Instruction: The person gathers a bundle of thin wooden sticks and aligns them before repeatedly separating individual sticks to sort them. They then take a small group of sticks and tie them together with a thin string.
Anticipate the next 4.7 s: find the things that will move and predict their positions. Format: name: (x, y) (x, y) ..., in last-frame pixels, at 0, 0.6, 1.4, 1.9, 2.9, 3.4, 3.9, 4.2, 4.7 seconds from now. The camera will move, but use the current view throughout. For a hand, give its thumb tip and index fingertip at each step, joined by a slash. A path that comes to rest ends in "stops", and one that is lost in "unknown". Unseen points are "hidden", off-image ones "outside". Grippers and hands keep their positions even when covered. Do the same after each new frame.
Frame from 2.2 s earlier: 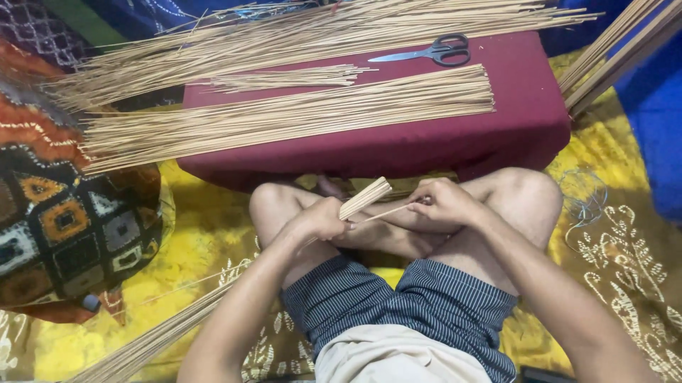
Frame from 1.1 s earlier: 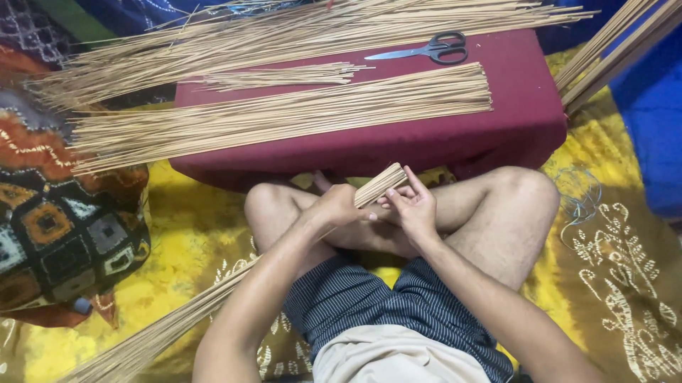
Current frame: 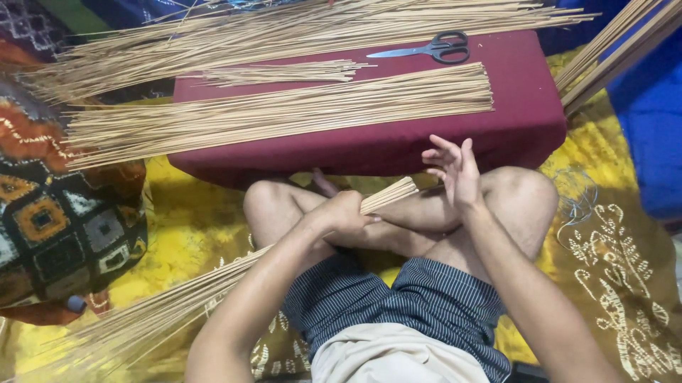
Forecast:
bundle of long thin wooden sticks: (227, 276) (219, 256) (215, 270) (214, 257) (216, 256) (219, 276) (215, 262) (218, 268) (213, 257)
left hand: (379, 224)/(363, 216) (375, 239)/(361, 230) (374, 239)/(368, 241) (372, 230)/(362, 222) (374, 237)/(365, 226) (381, 241)/(368, 242) (369, 240)/(364, 228) (362, 243)/(363, 231) (363, 231)/(358, 228)
right hand: (474, 140)/(434, 136) (395, 197)/(392, 180) (399, 200)/(402, 200) (401, 227)/(408, 216) (398, 229)/(408, 218) (395, 209)/(399, 204) (396, 232)/(404, 224) (400, 217)/(403, 212) (398, 231)/(406, 220)

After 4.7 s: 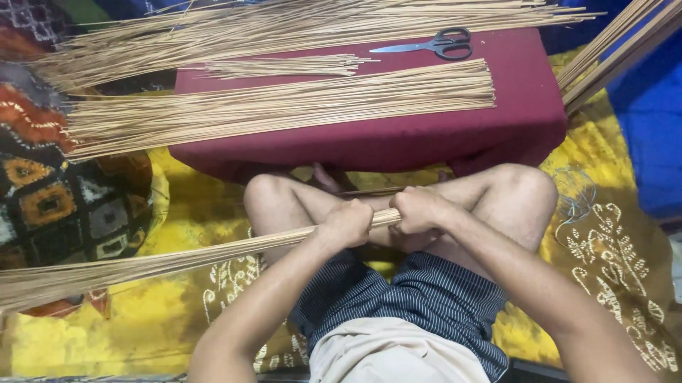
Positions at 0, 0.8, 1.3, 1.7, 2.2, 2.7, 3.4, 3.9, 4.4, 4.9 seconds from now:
bundle of long thin wooden sticks: (216, 254) (218, 257) (220, 263) (220, 262) (223, 263) (206, 264) (210, 266) (208, 270) (208, 272) (220, 281)
single thin wooden stick: hidden hidden hidden hidden hidden hidden hidden hidden (263, 173) (255, 221)
left hand: (365, 231)/(361, 227) (361, 232)/(358, 233) (368, 237)/(361, 238) (365, 234)/(359, 230) (360, 232)/(354, 229) (337, 218)/(331, 215) (342, 223)/(333, 215) (341, 223)/(334, 216) (345, 229)/(334, 222) (349, 210)/(344, 205)
right hand: (400, 231)/(409, 221) (401, 231)/(407, 217) (399, 219)/(403, 210) (394, 209)/(394, 192) (445, 144)/(405, 161) (415, 140)/(416, 135) (421, 102)/(420, 93) (420, 101)/(419, 100) (419, 165)/(414, 164) (396, 197)/(400, 199)

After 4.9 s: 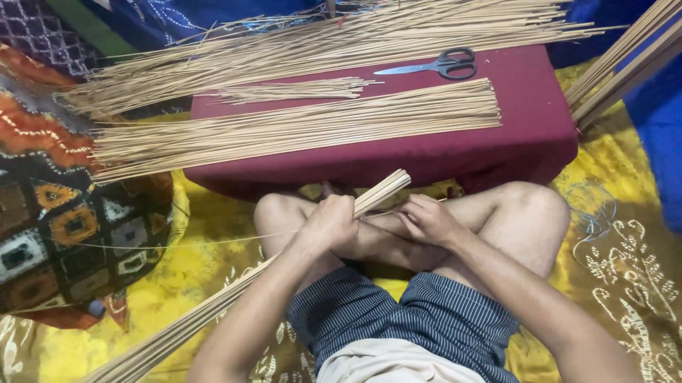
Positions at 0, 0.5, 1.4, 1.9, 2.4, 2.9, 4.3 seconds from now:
bundle of long thin wooden sticks: (227, 296) (216, 299) (259, 297) (262, 300) (260, 302) (261, 304) (234, 269)
single thin wooden stick: (261, 236) (245, 268) (287, 298) (293, 306) (292, 308) hidden hidden
left hand: (353, 225)/(348, 219) (346, 229)/(335, 225) (382, 231)/(370, 232) (389, 238)/(372, 236) (385, 242)/(372, 235) (385, 237)/(371, 240) (379, 258)/(370, 245)
right hand: (400, 212)/(404, 214) (416, 205)/(413, 202) (415, 200)/(421, 192) (412, 201)/(419, 193) (411, 202)/(418, 196) (412, 202)/(418, 196) (424, 179)/(397, 189)

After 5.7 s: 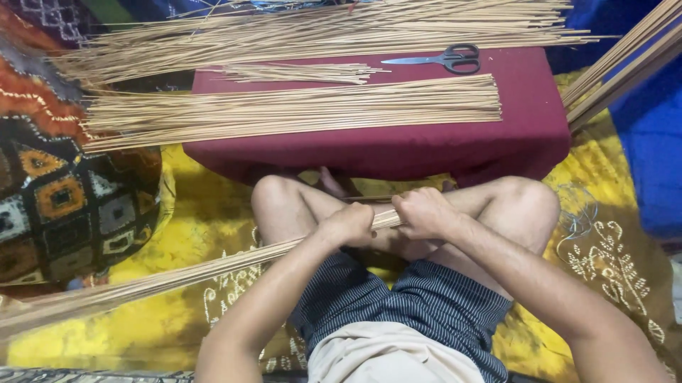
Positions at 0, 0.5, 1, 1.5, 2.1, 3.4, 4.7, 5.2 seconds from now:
bundle of long thin wooden sticks: (226, 265) (229, 268) (227, 266) (230, 280) (230, 278) (238, 267) (235, 265) (232, 267)
right hand: (400, 228)/(406, 211) (407, 221)/(413, 210) (405, 233)/(409, 219) (403, 221)/(411, 206) (400, 225)/(415, 214) (430, 162)/(386, 188) (439, 158)/(396, 178) (401, 187)/(395, 182)

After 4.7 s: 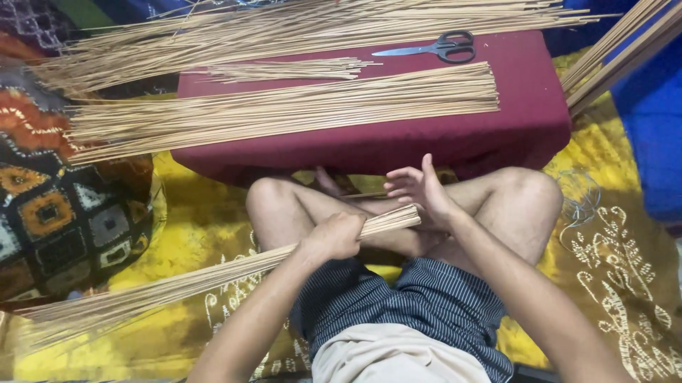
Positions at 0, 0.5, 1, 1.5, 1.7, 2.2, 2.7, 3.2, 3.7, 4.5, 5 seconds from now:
bundle of long thin wooden sticks: (226, 273) (223, 276) (220, 266) (223, 289) (220, 282) (222, 287) (217, 282) (215, 280) (222, 280) (215, 295) (221, 295)
left hand: (350, 239)/(354, 240) (350, 240)/(356, 236) (369, 237)/(365, 222) (386, 241)/(369, 243) (372, 241)/(361, 233) (375, 247)/(363, 235) (356, 234)/(347, 228) (348, 237)/(341, 236) (361, 234)/(354, 234) (338, 228)/(327, 222) (338, 228)/(328, 222)
right hand: (431, 154)/(388, 175) (394, 186)/(387, 180) (403, 227)/(410, 217) (395, 211)/(402, 204) (399, 232)/(401, 213) (397, 222)/(403, 212) (393, 196)/(394, 183) (444, 138)/(404, 158) (416, 152)/(379, 176) (425, 110)/(425, 101) (428, 109)/(426, 102)

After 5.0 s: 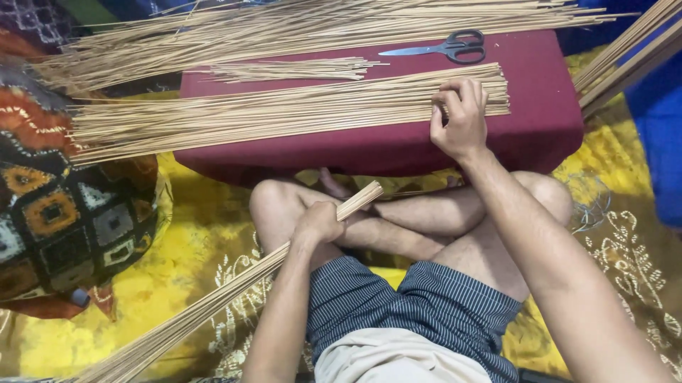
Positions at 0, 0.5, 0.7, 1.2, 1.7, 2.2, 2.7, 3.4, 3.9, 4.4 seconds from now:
bundle of long thin wooden sticks: (224, 295) (220, 297) (218, 297) (216, 298) (226, 310) (216, 306) (242, 304) (251, 300) (256, 298) (259, 298)
single thin wooden stick: hidden hidden hidden (257, 182) (255, 194) (284, 286) (292, 282) (287, 285) (278, 281) (275, 288)
left hand: (343, 228)/(332, 221) (343, 227)/(331, 220) (343, 226)/(331, 221) (340, 227)/(331, 221) (351, 246)/(341, 242) (332, 216)/(318, 211) (359, 226)/(348, 227) (369, 224)/(351, 237) (373, 222)/(353, 227) (383, 223)/(362, 223)
right hand: (438, 107)/(435, 100) (437, 106)/(438, 105) (443, 105)/(442, 105) (441, 162)/(438, 162) (431, 174)/(419, 171) (411, 205)/(405, 206) (409, 218)/(412, 218) (402, 208)/(411, 198) (404, 208)/(408, 181) (404, 199)/(413, 184)

